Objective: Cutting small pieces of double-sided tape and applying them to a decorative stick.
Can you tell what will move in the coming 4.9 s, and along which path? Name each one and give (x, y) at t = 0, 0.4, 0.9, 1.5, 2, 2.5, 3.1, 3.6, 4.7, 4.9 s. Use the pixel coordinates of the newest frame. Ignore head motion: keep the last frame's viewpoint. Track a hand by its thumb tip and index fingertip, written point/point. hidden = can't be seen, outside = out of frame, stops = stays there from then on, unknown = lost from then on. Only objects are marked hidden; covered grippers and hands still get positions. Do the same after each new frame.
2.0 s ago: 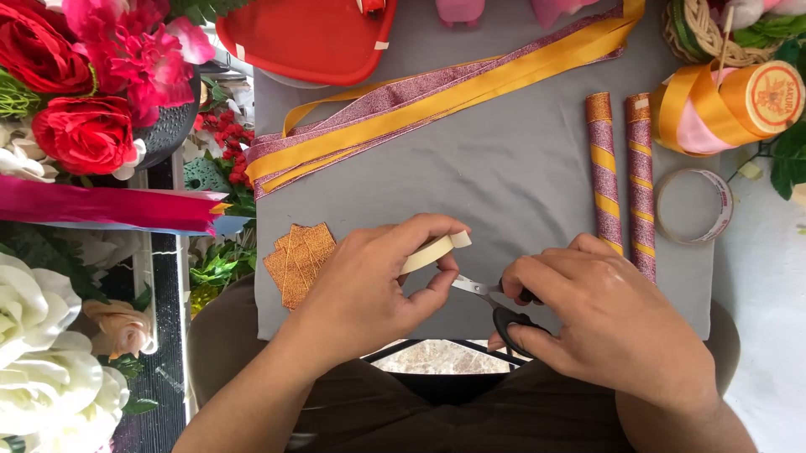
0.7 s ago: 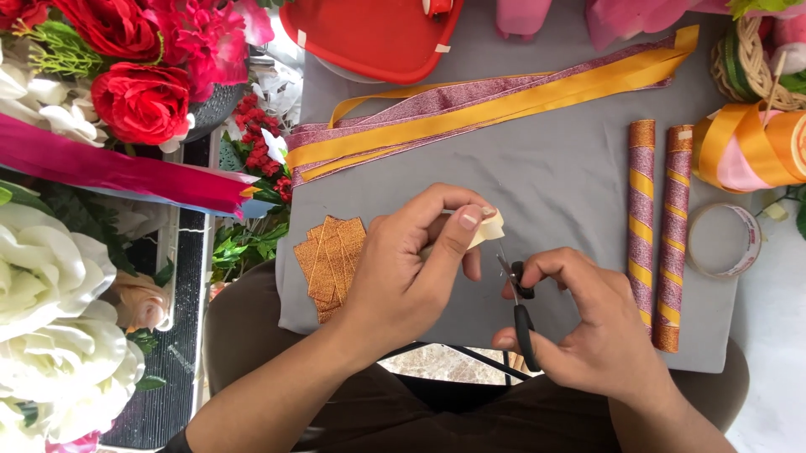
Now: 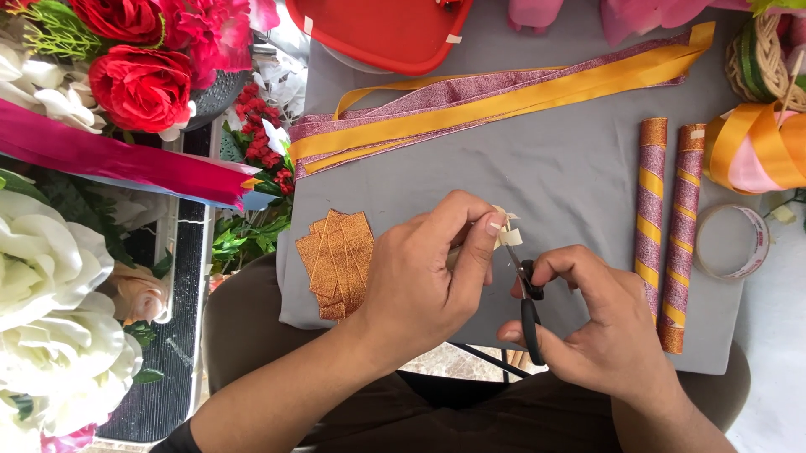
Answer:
cream double-sided tape roll: (485, 230) (494, 222) (495, 220) (497, 221) (498, 225) (497, 226) (497, 226) (484, 229) (472, 225) (463, 220)
black-handled scissors: (525, 287) (529, 287) (529, 286) (531, 287) (533, 287) (533, 286) (534, 282) (540, 270) (527, 277) (517, 277)
small piece of tape: hidden hidden hidden hidden hidden hidden hidden (540, 237) (531, 256) (547, 258)
left hand: (493, 221)/(495, 235) (496, 227)/(494, 239) (498, 229)/(493, 243) (500, 231)/(496, 245) (500, 231)/(491, 251) (499, 230)/(492, 248) (498, 229)/(492, 246) (484, 219)/(487, 233) (521, 249)/(501, 187) (515, 240)/(494, 190)
right hand: (493, 330)/(540, 290) (497, 331)/(544, 293) (497, 331)/(548, 297) (499, 332)/(554, 301) (500, 328)/(557, 302) (502, 323)/(569, 297) (544, 315)/(583, 288) (509, 313)/(576, 246) (497, 317)/(554, 239) (504, 318)/(540, 246)

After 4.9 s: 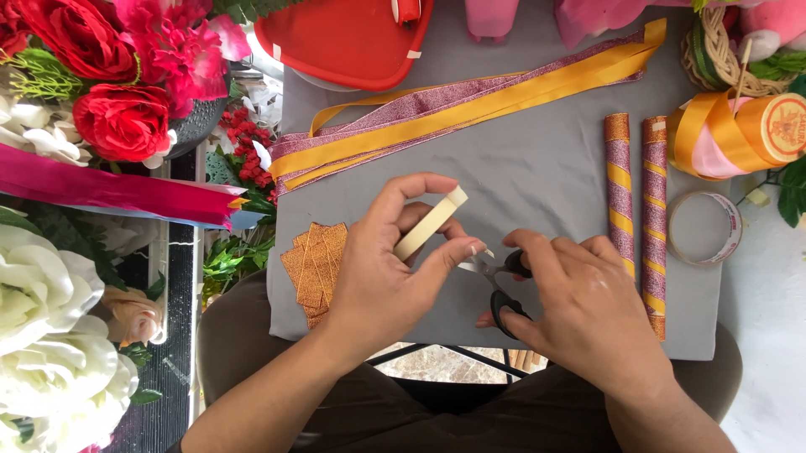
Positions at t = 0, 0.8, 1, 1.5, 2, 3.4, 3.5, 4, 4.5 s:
cream double-sided tape roll: (428, 224) (425, 223) (414, 219) (385, 215) (350, 192) (282, 158) (284, 158) (294, 160) (292, 159)
black-handled scissors: (496, 277) (495, 267) (494, 265) (482, 262) stops
small piece of tape: (487, 253) (483, 250) (477, 243) (459, 235) hidden (398, 64) stops
small piece of tape: hidden hidden hidden hidden hidden (335, 150) (338, 151) (367, 157) (398, 63)
left hand: (478, 240)/(455, 194) (472, 241)/(449, 187) (464, 234)/(435, 181) (443, 231)/(411, 179) (409, 203)/(375, 156) (309, 141)/(302, 113) (316, 142)/(302, 113) (341, 153)/(312, 121) (296, 132)/(323, 113)
right hand: (486, 318)/(514, 245) (485, 309)/(514, 268) (499, 306)/(511, 265) (475, 238)/(482, 224) (455, 121)/(452, 132) (423, 37)/(398, 53) (431, 30)/(407, 23) (366, 160)/(373, 159) (409, 41)/(405, 56)

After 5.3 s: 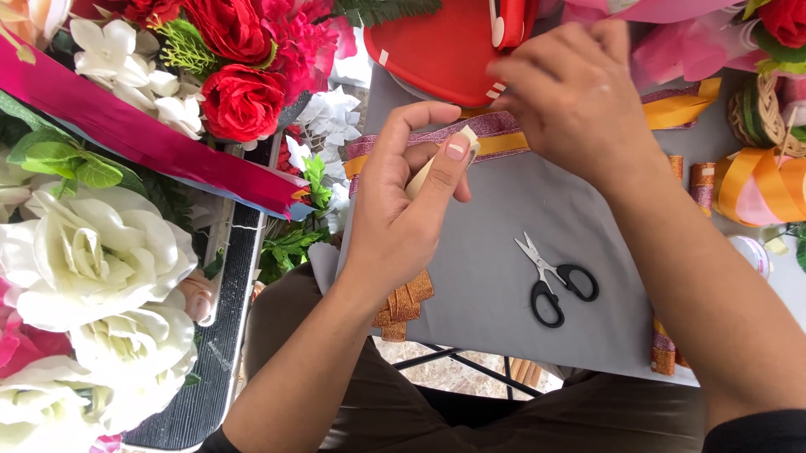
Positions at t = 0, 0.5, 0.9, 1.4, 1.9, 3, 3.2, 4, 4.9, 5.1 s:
cream double-sided tape roll: (435, 166) (525, 206) (527, 249) (523, 247) (505, 228) (524, 253) (523, 254) (519, 253) stops
black-handled scissors: (548, 273) (548, 273) (548, 273) (548, 273) (541, 283) (581, 304) (575, 300) (573, 295) stops
left hand: (463, 141)/(461, 125) (527, 213)/(542, 184) (576, 260)/(572, 245) (564, 252)/(567, 244) (546, 226)/(547, 221) (561, 264)/(567, 246) (559, 266)/(563, 251) (554, 261)/(559, 251) stops
right hand: (498, 82)/(495, 70) (548, 213)/(547, 206) (578, 250)/(578, 254) (587, 255)/(586, 261) (544, 311)/(573, 286) (572, 355)/(568, 305) (554, 354)/(578, 306) (562, 347)/(573, 317) (567, 341)/(591, 320) (572, 340)/(594, 321)

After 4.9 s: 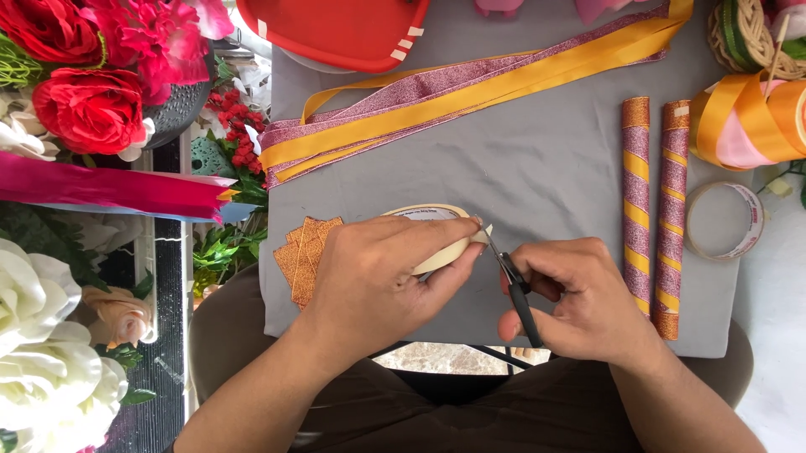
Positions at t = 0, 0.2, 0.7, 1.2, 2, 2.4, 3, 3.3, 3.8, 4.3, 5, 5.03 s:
cream double-sided tape roll: (432, 237) (429, 235) (426, 236) (429, 190) (431, 196) (406, 173) (333, 142) (275, 114) (259, 108) (267, 110) (365, 185) (368, 185)
black-handled scissors: (511, 274) (511, 274) (511, 268) (509, 255) (495, 245) stops
small piece of tape: hidden hidden hidden (483, 235) (478, 242) (456, 226) (452, 177) (382, 54) hidden hidden (385, 60) (385, 60)
left hand: (473, 240)/(471, 232) (473, 240)/(472, 230) (468, 241)/(470, 228) (474, 244)/(469, 228) (463, 233)/(469, 237) (441, 219)/(447, 216) (372, 187)/(389, 176) (310, 149)/(335, 151) (294, 141)/(317, 150) (304, 143)/(323, 152) (404, 183)/(378, 130) (406, 184)/(381, 133)
right hand: (496, 332)/(535, 300) (500, 331)/(539, 302) (484, 296)/(527, 299) (486, 293)/(537, 257) (500, 283)/(529, 227) (509, 246)/(506, 229) (461, 148)/(465, 172) (395, 46)/(400, 50) (407, 31)/(409, 55) (428, 49)/(426, 79) (497, 279)/(498, 223) (501, 280)/(504, 225)

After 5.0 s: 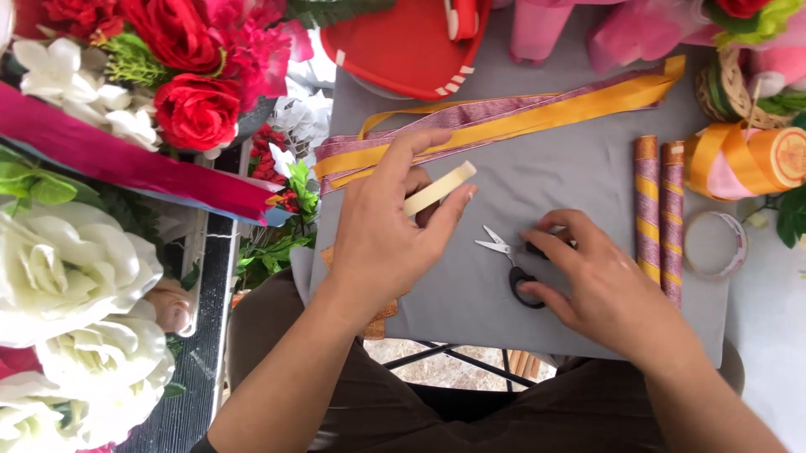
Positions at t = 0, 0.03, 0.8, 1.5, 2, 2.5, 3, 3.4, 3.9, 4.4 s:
cream double-sided tape roll: (437, 190) (438, 191) (493, 252) (477, 246) (464, 236) stops
black-handled scissors: (516, 255) (516, 255) (516, 255) (516, 255) (524, 265) (561, 288) (534, 286) (528, 287) (525, 285) (521, 281)
left hand: (470, 190)/(453, 145) (471, 192)/(454, 148) (540, 259)/(541, 249) (523, 250)/(523, 239) (510, 236)/(508, 227) (504, 233)/(503, 221) (510, 239)/(511, 231) (505, 238)/(505, 229) stops
right hand: (525, 288)/(526, 237) (529, 289)/(532, 239) (549, 252)/(551, 260) (546, 249)/(547, 259) (538, 290)/(548, 254) (546, 330)/(545, 276) (530, 323)/(519, 292) (519, 325)/(520, 291) (507, 323)/(520, 289) (494, 315)/(523, 292)

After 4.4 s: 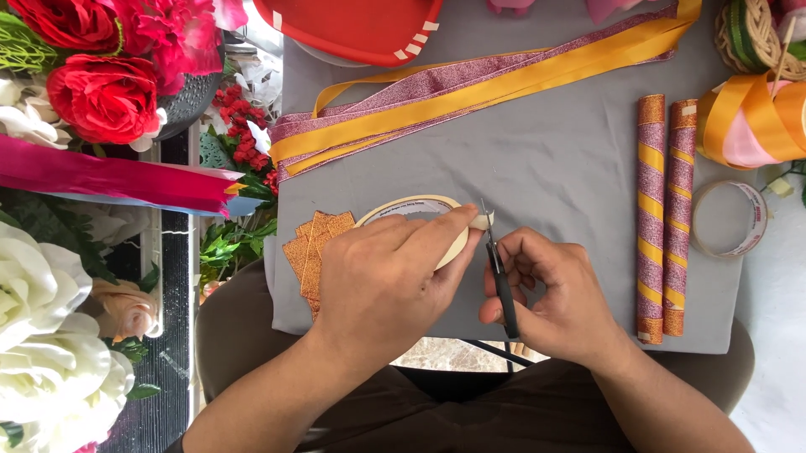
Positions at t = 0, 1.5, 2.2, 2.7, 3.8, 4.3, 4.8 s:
cream double-sided tape roll: (418, 229) (416, 226) (424, 204) (428, 207) (413, 206) (343, 160) (264, 113)
black-handled scissors: (499, 269) (500, 262) (503, 241) (509, 241) (493, 235) stops
small piece of tape: hidden hidden (474, 223) (477, 225) (481, 222) (468, 183) hidden
left hand: (469, 224)/(468, 215) (466, 222)/(467, 211) (470, 233)/(432, 128) (458, 225)/(432, 129) (464, 219)/(432, 134) (398, 171)/(358, 91) (314, 113)/(253, 38)
right hand: (468, 307)/(500, 282) (476, 288)/(508, 283) (483, 267)/(535, 227) (483, 265)/(541, 228) (499, 249)/(501, 221) (475, 164)/(479, 182) (395, 36)/(401, 46)

